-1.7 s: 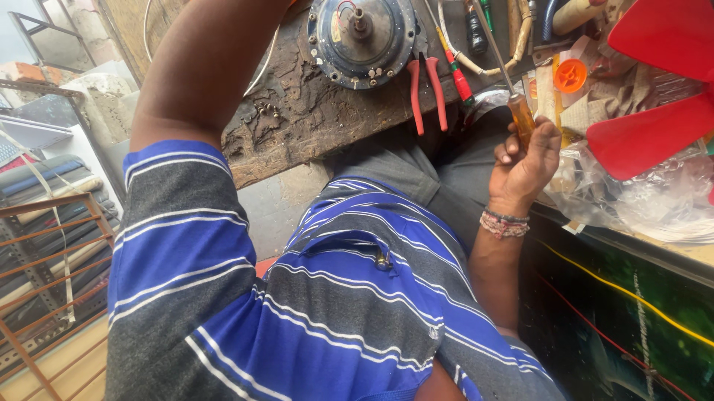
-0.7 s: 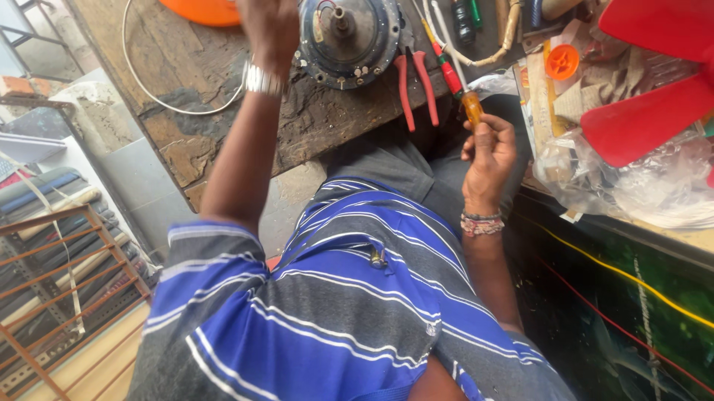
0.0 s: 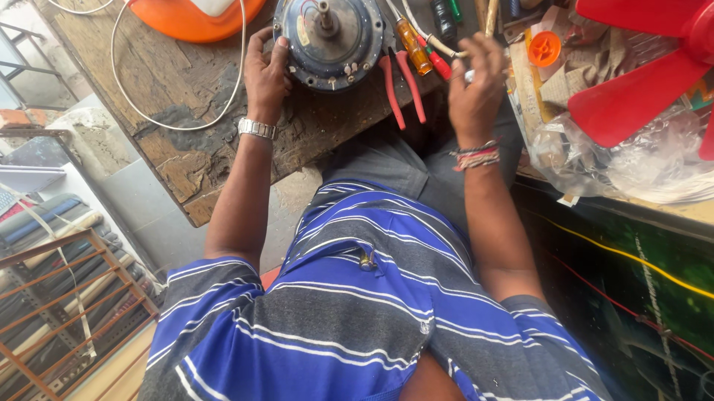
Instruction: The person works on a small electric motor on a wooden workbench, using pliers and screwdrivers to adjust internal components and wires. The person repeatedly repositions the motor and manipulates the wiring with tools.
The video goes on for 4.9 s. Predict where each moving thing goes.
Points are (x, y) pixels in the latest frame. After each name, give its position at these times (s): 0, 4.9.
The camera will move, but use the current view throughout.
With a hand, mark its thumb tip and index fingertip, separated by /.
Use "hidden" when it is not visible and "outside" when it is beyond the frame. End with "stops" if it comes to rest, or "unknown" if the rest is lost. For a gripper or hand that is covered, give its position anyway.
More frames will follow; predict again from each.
wooden-handled hammer: (482, 13) (514, 33)
left hand: (283, 41)/(276, 30) (336, 84)/outside
right hand: (455, 64)/(464, 42) (473, 58)/(493, 21)

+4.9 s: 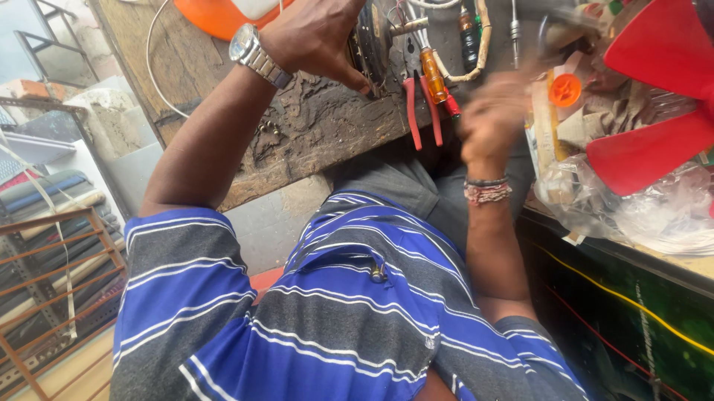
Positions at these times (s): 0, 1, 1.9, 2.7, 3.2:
wooden-handled hammer: (541, 61) (563, 47) (652, 41) (646, 47) (626, 33)
left hand: (361, 91)/outside (363, 96)/outside (348, 100)/outside (357, 97)/outside (354, 94)/outside
right hand: (497, 81)/(520, 49) (522, 77)/(544, 53) (610, 67)/(658, 47) (591, 74)/(631, 61) (574, 74)/(616, 55)

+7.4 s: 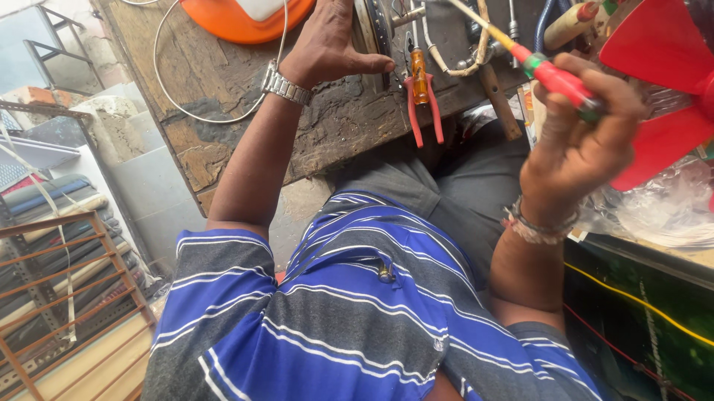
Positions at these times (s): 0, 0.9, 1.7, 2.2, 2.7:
red and green screwdriver: (535, 67) hidden (446, 8) outside outside
left hand: (382, 73)/outside (390, 78)/outside (389, 76)/outside (397, 68)/outside outside/(387, 1)
right hand: (551, 96)/(579, 75) (436, 25)/outside (503, 13)/(488, 20) outside/(527, 8) outside

